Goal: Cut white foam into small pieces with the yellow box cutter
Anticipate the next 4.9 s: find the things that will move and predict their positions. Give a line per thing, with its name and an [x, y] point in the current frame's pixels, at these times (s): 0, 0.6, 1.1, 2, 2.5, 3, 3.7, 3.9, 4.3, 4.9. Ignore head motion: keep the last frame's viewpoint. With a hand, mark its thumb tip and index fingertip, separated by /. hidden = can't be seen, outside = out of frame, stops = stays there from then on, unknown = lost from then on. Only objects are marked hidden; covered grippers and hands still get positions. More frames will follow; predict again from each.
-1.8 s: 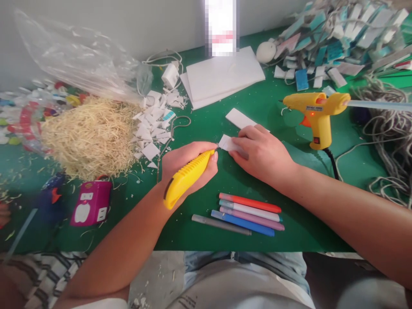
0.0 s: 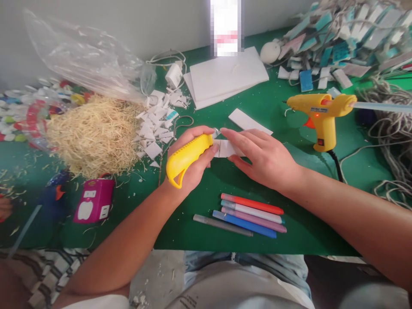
yellow box cutter: [190, 154] [189, 156] [187, 167] [204, 168] [207, 168] [205, 155] [199, 164] [197, 168] [194, 171] [188, 156]
left hand: [218, 144]/[213, 133] [220, 145]/[211, 135] [212, 148]/[210, 137] [219, 155]/[221, 145] [222, 155]/[226, 146] [225, 144]/[229, 136] [221, 147]/[225, 146] [220, 148]/[225, 147] [218, 152]/[224, 150] [209, 138]/[206, 119]
right hand: [234, 153]/[217, 132] [234, 154]/[220, 133] [234, 154]/[226, 127] [234, 153]/[235, 148] [233, 153]/[234, 147] [231, 153]/[233, 149] [231, 151]/[233, 151] [231, 152]/[234, 151] [231, 151]/[233, 152] [234, 152]/[229, 145]

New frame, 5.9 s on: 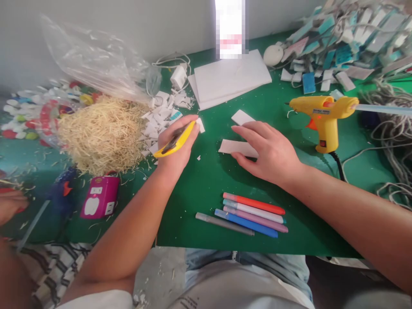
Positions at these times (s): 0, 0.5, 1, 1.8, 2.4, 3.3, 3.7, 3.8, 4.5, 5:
yellow box cutter: [176, 141] [184, 146] [165, 148] [171, 154] [173, 159] [173, 159] [180, 156] [183, 155] [198, 158] [200, 160]
white foam strip: [237, 149] [235, 149] [230, 154] [230, 154] [230, 160] [231, 170] [234, 164] [232, 160] [234, 151] [234, 151]
small white foam piece: [200, 125] [207, 136] stops
left hand: [197, 124]/[196, 118] [200, 129]/[199, 122] [195, 131]/[204, 128] [203, 137]/[198, 135] [204, 138]/[201, 137] [205, 139]/[202, 138] [215, 142]/[204, 136] [215, 143]/[206, 134] [222, 148]/[221, 139] [223, 148]/[219, 139]
right hand: [238, 149]/[231, 129] [253, 143]/[241, 140] [243, 159]/[230, 148] [239, 159]/[231, 148] [244, 160]/[228, 162] [234, 167]/[230, 161] [239, 167]/[236, 159] [239, 161]/[238, 157] [235, 156]/[237, 151] [234, 156]/[238, 151]

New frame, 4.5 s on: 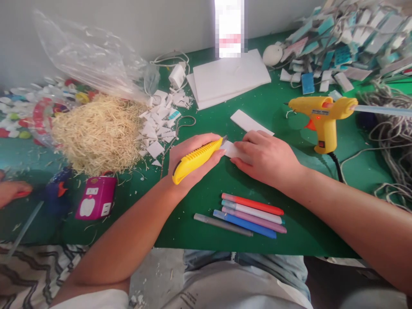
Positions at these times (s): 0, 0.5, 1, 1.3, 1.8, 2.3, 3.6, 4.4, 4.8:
yellow box cutter: [197, 158] [199, 160] [198, 158] [200, 159] [222, 181] [218, 178] [206, 164] [205, 167] [203, 172]
left hand: [222, 148]/[221, 139] [222, 148]/[219, 139] [223, 148]/[220, 138] [224, 149]/[220, 140] [232, 168]/[234, 154] [226, 162]/[230, 152] [228, 153]/[225, 145] [222, 150]/[228, 146] [220, 153]/[225, 150]

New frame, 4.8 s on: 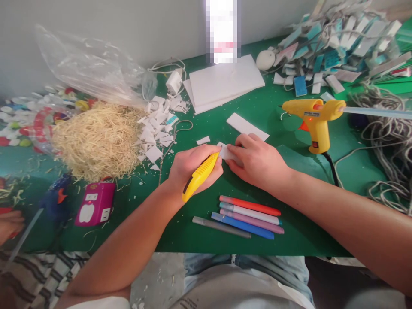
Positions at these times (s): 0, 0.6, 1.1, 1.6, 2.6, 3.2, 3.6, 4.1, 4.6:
yellow box cutter: [200, 175] [190, 187] [196, 164] [202, 170] [192, 173] [197, 177] [188, 171] [189, 159] [186, 154]
left hand: [216, 156]/[221, 153] [208, 163]/[214, 162] [218, 150]/[217, 142] [220, 153]/[223, 150] [214, 155]/[216, 152] [216, 158]/[220, 155] [213, 153]/[214, 150] [211, 145]/[207, 129] [212, 142]/[206, 126]
right hand: [229, 159]/[230, 156] [230, 158]/[230, 154] [230, 158]/[230, 154] [230, 158]/[230, 155] [230, 158]/[230, 155] [229, 158]/[230, 156] [232, 157]/[228, 152] [230, 153]/[219, 136] [230, 155]/[217, 133]

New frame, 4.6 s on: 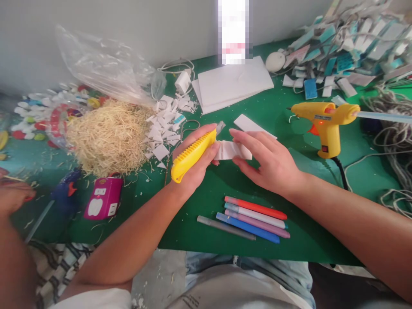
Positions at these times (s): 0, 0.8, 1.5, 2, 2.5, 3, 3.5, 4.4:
yellow box cutter: [194, 154] [195, 160] [193, 162] [194, 155] [181, 162] [201, 164] [210, 169] [210, 169]
left hand: [221, 142]/[215, 126] [223, 152]/[219, 132] [221, 148]/[216, 132] [224, 144]/[212, 128] [208, 144]/[211, 135] [225, 152]/[226, 144] [227, 155]/[233, 146] [227, 152]/[230, 149]
right hand: [237, 156]/[227, 134] [236, 162]/[226, 148] [235, 160]/[224, 146] [236, 157]/[225, 145] [240, 157]/[234, 145] [238, 157]/[236, 152] [236, 158]/[235, 152] [235, 156]/[235, 156]

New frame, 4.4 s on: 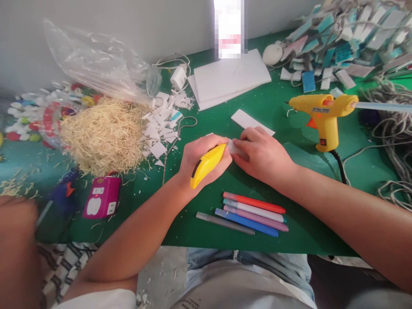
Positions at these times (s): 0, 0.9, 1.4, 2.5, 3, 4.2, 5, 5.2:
yellow box cutter: [208, 165] [199, 168] [202, 172] [207, 169] [201, 168] [207, 173] [190, 161] [193, 153]
left hand: [225, 147]/[228, 144] [221, 150]/[225, 146] [222, 152]/[226, 151] [226, 149]/[229, 146] [223, 149]/[225, 146] [226, 153]/[230, 150] [216, 140]/[211, 131] [219, 139]/[212, 126]
right hand: [233, 152]/[234, 151] [233, 153]/[233, 151] [234, 152]/[234, 151] [234, 152]/[235, 149] [233, 152]/[234, 149] [234, 152]/[233, 150] [235, 150]/[226, 141] [234, 152]/[222, 139]

